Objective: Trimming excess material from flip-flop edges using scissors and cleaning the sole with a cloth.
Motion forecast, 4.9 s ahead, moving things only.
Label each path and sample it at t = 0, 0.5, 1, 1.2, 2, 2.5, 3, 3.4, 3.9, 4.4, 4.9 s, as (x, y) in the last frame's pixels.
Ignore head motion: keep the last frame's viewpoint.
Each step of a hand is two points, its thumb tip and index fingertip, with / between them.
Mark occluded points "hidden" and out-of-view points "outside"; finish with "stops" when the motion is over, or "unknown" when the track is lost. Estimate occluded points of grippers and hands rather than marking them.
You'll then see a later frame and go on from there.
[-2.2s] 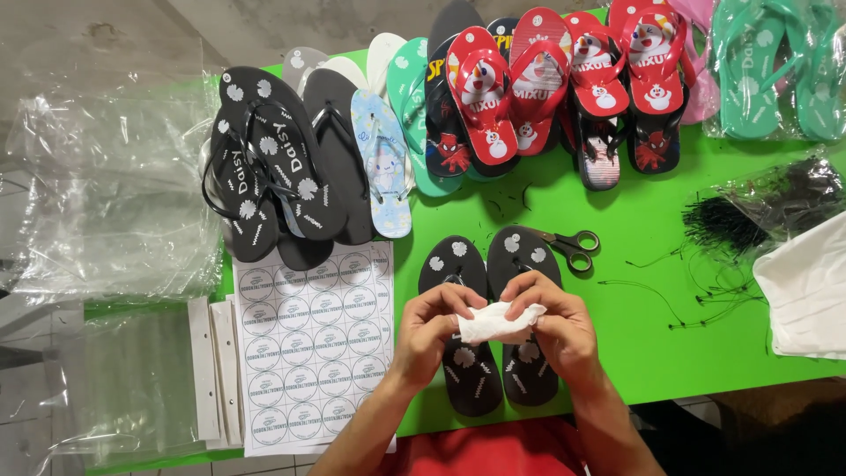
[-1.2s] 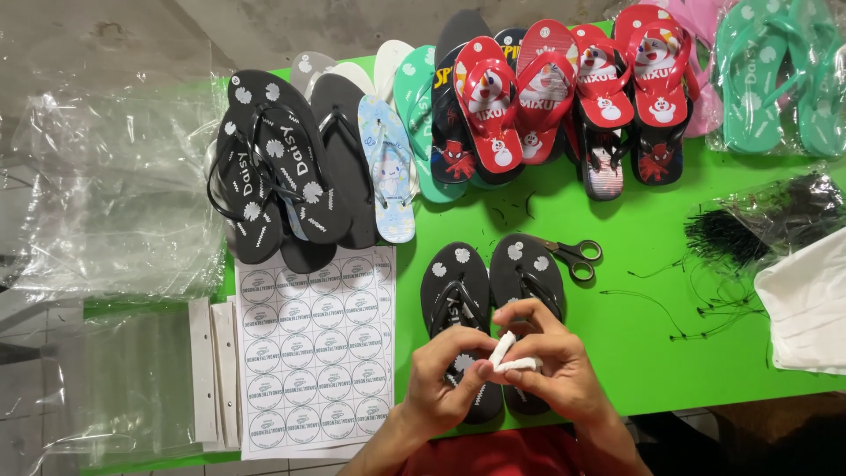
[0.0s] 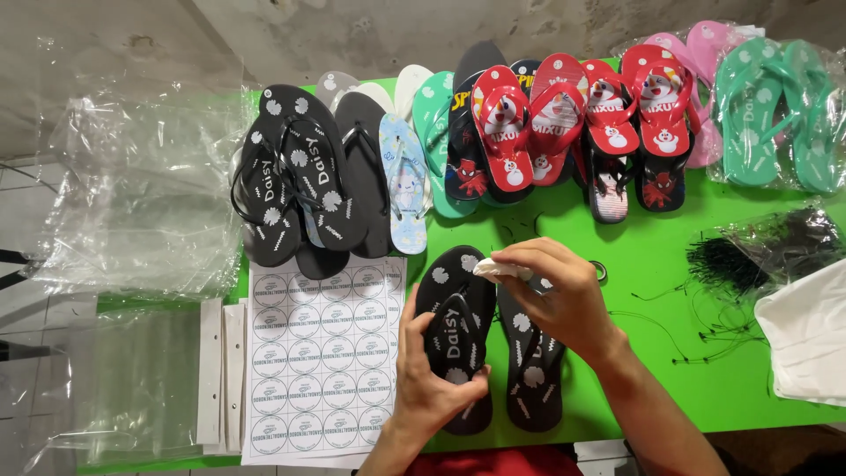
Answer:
small crumpled white cloth: (500, 270) (507, 265) (503, 261) (498, 271) (484, 304) (480, 302) (459, 325) (462, 363) (443, 338) (465, 331) (468, 341)
black Daisy flip-flop: (456, 340) (470, 350) (470, 352) (462, 340) (465, 322) (466, 322) (457, 312) (442, 301) (443, 303) (430, 295) (418, 296)
left hand: (486, 369)/(438, 318) (474, 359)/(472, 320) (437, 336)/(478, 326) (426, 328)/(468, 313) (434, 310)/(457, 294) (429, 314)/(467, 295) (419, 306)/(452, 287) (398, 301)/(442, 283) (404, 302)/(445, 287) (390, 298)/(425, 277) (380, 307)/(413, 281)
right hand: (493, 277)/(493, 259) (503, 269)/(503, 250) (512, 266)/(502, 255) (507, 280)/(494, 266) (495, 316)/(474, 309) (481, 311)/(481, 309) (467, 335)/(455, 337) (481, 371)/(461, 379) (455, 354)/(440, 342) (483, 340)/(468, 337) (478, 349)/(464, 335)

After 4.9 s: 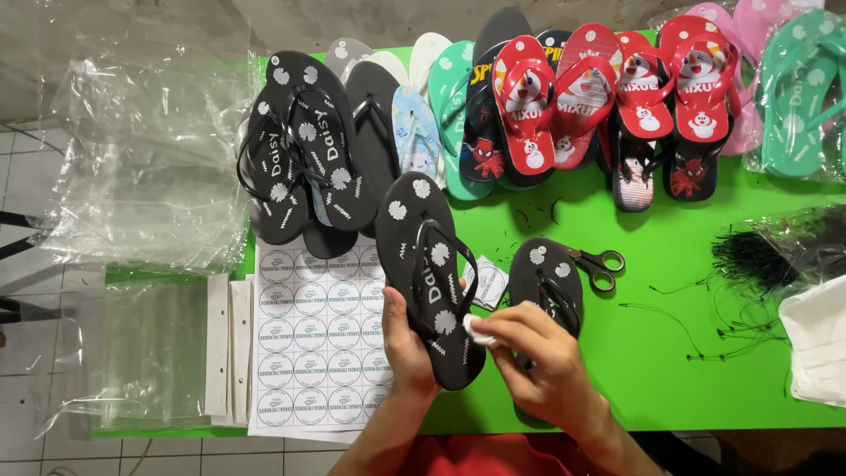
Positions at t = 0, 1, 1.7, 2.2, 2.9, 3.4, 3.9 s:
small crumpled white cloth: (478, 331) (497, 322) (477, 339) (517, 251) (522, 243) (486, 279) (490, 280)
black Daisy flip-flop: (428, 280) (485, 320) (483, 318) (485, 335) (474, 329) stops
left hand: (388, 291)/(424, 264) (450, 315)/(469, 280) (454, 311)/(477, 270) (460, 323)/(479, 286) (443, 330)/(461, 290) (458, 330)/(474, 290) (456, 332)/(480, 296)
right hand: (489, 339)/(475, 324) (529, 318)/(497, 336) (476, 323)/(486, 328) (528, 253)/(536, 251) (511, 249)/(516, 234) (479, 283)/(481, 268) (499, 287)/(479, 267)

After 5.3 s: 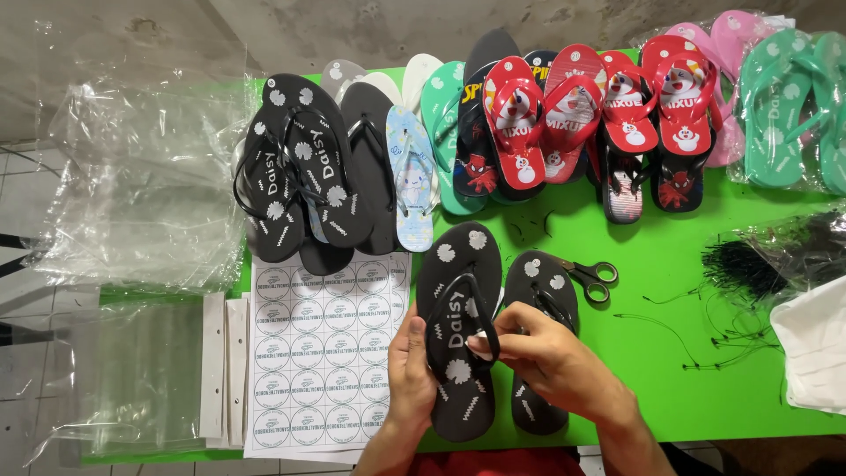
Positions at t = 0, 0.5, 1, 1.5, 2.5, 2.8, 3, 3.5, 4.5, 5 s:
small crumpled white cloth: (480, 345) (525, 323) (514, 283) (482, 314) (463, 391) (513, 335) (508, 332) (487, 345) (449, 430) (489, 329)
black Daisy flip-flop: (460, 331) (470, 343) (474, 346) (474, 334) (408, 298) (438, 319) (452, 323) (447, 323) (409, 320) (464, 348)
left hand: (419, 317)/(435, 286) (426, 335)/(477, 325) (438, 342)/(463, 310) (442, 329)/(464, 300) (366, 313)/(414, 276) (391, 325)/(463, 306) (406, 327)/(466, 316) (401, 318)/(442, 305) (364, 320)/(427, 293) (420, 343)/(479, 344)
right hand: (490, 354)/(498, 357) (527, 335)/(506, 316) (530, 293)/(512, 276) (483, 314)/(476, 310) (476, 401)/(457, 405) (514, 344)/(509, 327) (506, 331)/(499, 319) (492, 356)/(491, 352) (461, 430)/(442, 422) (506, 333)/(496, 323)

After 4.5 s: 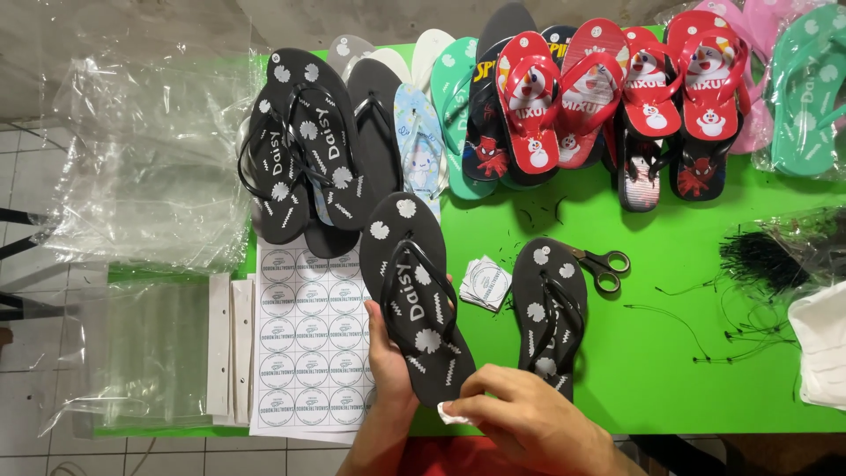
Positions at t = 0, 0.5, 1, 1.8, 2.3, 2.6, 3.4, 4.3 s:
small crumpled white cloth: (452, 413) (496, 313) (550, 262) (476, 350) (495, 324) (565, 280) (583, 327) (591, 342)
black Daisy flip-flop: (415, 301) (470, 331) (483, 346) (489, 349) (482, 377) (477, 355) (457, 310) (478, 314)
black Daisy flip-flop: (549, 325) (549, 325) (549, 325) (549, 325) (549, 325) (549, 325) (549, 325) (552, 347)
left hand: (369, 300)/(434, 275) (425, 325)/(485, 328) (442, 333)/(493, 327) (456, 335)/(489, 341) (462, 350)/(498, 353) (425, 344)/(465, 332) (409, 300)/(417, 281) (419, 316)/(406, 282)
right hand: (465, 413)/(445, 404) (513, 317)/(503, 307) (549, 263)/(557, 253) (480, 344)/(465, 345) (485, 316)/(491, 313) (565, 283)/(565, 273) (568, 326)/(577, 324) (579, 346)/(584, 336)

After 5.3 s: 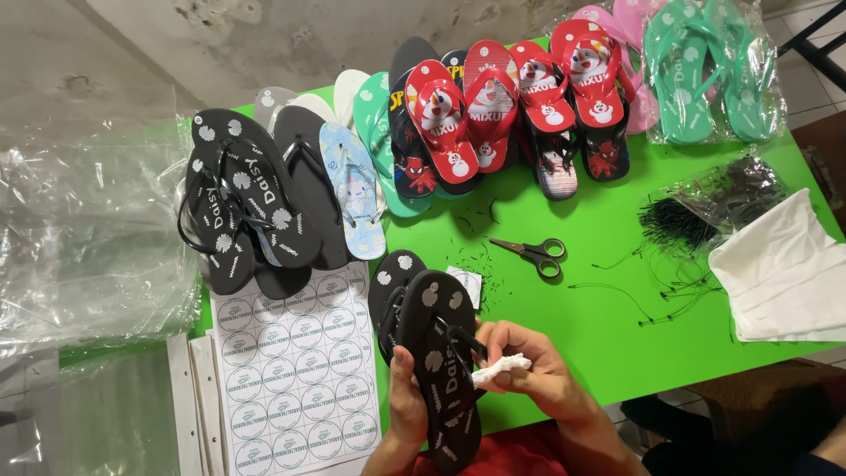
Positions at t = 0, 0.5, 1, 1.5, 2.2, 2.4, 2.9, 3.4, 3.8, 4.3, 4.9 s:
small crumpled white cloth: (501, 370) (539, 311) (465, 396) (440, 367) (526, 285) (491, 297) (487, 330) (478, 297) (462, 330) (483, 300) (518, 289)
black Daisy flip-flop: (443, 368) (456, 372) (456, 367) (453, 362) (459, 373) (466, 377) (443, 355) (449, 351) (444, 334) (449, 331) (436, 333)
left hand: (399, 348)/(444, 335) (431, 342)/(474, 338) (440, 326)/(473, 339) (427, 325)/(450, 355) (420, 334)/(459, 336) (429, 335)/(474, 354) (392, 322)/(433, 299) (406, 319)/(448, 308) (400, 306)/(451, 297) (404, 303)/(464, 298) (384, 308)/(459, 299)
right hand: (505, 372)/(495, 368) (526, 323)/(538, 303) (455, 395)/(461, 400) (441, 358)/(445, 368) (520, 292)/(530, 270) (480, 301)/(483, 282) (485, 332)/(470, 320) (468, 302)/(472, 283) (463, 336)/(460, 324) (484, 298)/(471, 286) (505, 294)/(516, 279)

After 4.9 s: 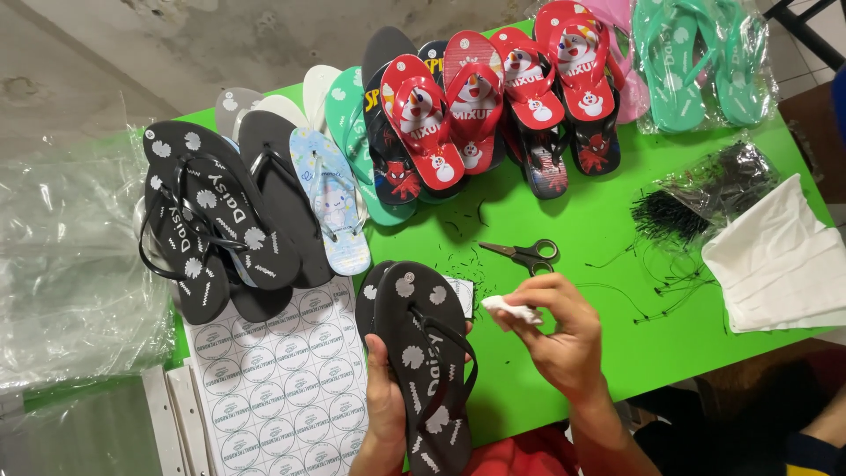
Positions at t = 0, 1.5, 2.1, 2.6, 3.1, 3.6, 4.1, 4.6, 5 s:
small crumpled white cloth: (510, 311) (428, 381) (419, 381) (433, 393) (474, 374) (486, 390) (427, 375) (463, 389) (455, 342)
black Daisy flip-flop: (426, 369) (422, 378) (423, 382) (411, 353) (436, 316) (418, 304) (402, 299) (404, 309) (409, 305)
left hand: (369, 337)/(449, 318) (361, 344)/(446, 315) (365, 345)/(449, 316) (341, 325)/(433, 291) (374, 292)/(454, 263) (364, 305)/(428, 260) (373, 327)/(412, 263) (381, 330)/(368, 240) (423, 331)/(368, 253)
right hand: (497, 316)/(507, 300) (443, 380)/(448, 388) (438, 387)/(427, 387) (464, 416)/(435, 404) (483, 392)/(461, 384) (499, 397)/(490, 393) (454, 392)/(430, 382) (464, 393)/(456, 397) (466, 365)/(456, 357)

